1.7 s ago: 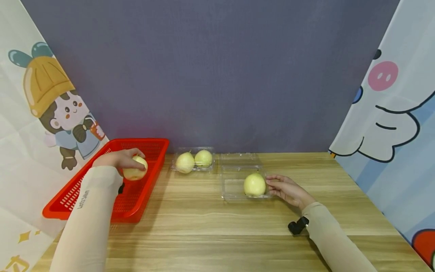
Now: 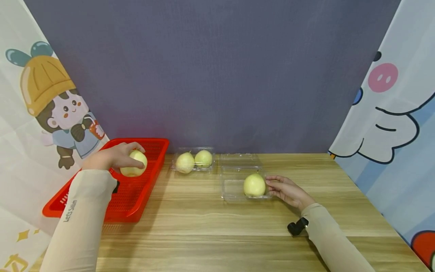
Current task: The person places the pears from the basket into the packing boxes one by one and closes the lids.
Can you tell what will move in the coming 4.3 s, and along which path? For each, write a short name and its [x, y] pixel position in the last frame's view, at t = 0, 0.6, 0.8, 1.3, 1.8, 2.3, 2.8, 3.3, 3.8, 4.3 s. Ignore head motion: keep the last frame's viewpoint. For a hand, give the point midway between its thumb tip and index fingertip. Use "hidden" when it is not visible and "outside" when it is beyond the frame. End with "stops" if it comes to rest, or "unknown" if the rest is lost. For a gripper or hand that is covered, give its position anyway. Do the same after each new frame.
pale yellow pear: [134, 163] [139, 163] [142, 164] [151, 165] [161, 166] [169, 168] [179, 169] [190, 171] [202, 174] [212, 176]
left hand: [143, 161] [148, 162] [151, 162] [161, 163] [170, 166] [178, 167] [189, 168] [200, 171] [212, 174] [222, 176]

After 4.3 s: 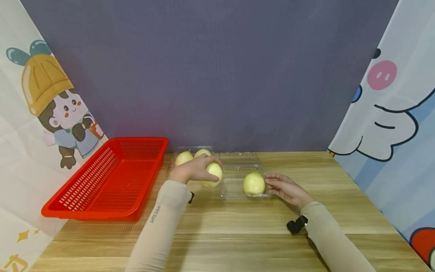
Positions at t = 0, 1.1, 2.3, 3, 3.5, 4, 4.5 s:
pale yellow pear: [211, 175] [234, 177] [234, 181] stops
left hand: [221, 175] [244, 175] [242, 180] [243, 182] [242, 179] [232, 172] [225, 173]

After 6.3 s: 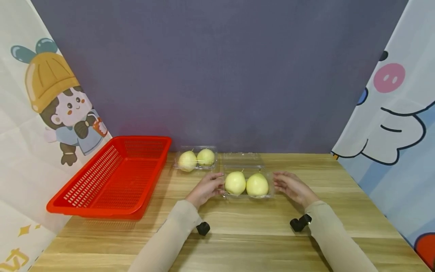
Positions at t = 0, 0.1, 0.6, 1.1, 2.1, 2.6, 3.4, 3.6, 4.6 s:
right hand: [276, 176] [277, 175] [275, 168] [268, 166] [267, 165] [267, 165] [267, 163] [267, 163] [270, 157]

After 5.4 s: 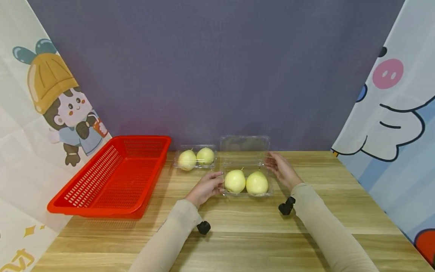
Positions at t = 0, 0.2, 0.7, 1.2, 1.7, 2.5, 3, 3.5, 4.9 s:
right hand: [271, 153] [271, 154] [270, 157] [270, 158] [271, 162] [271, 165] stops

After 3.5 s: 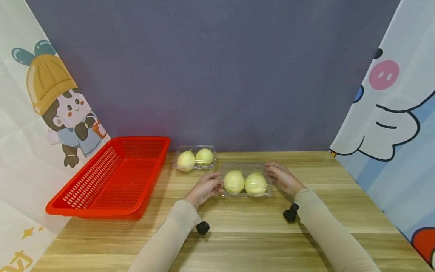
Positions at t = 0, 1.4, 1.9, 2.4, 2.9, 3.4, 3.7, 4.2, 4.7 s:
left hand: [223, 177] [222, 178] [222, 181] [224, 187] stops
right hand: [268, 167] [268, 168] [269, 169] [268, 169] [268, 169] [269, 169] [272, 173] [274, 188] [273, 195]

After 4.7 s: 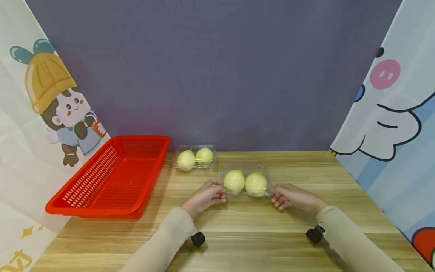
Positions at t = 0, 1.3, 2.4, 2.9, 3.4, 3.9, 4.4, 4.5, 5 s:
left hand: [226, 188] [226, 189] [226, 188] [226, 189] [224, 181] [233, 177] [238, 178] stops

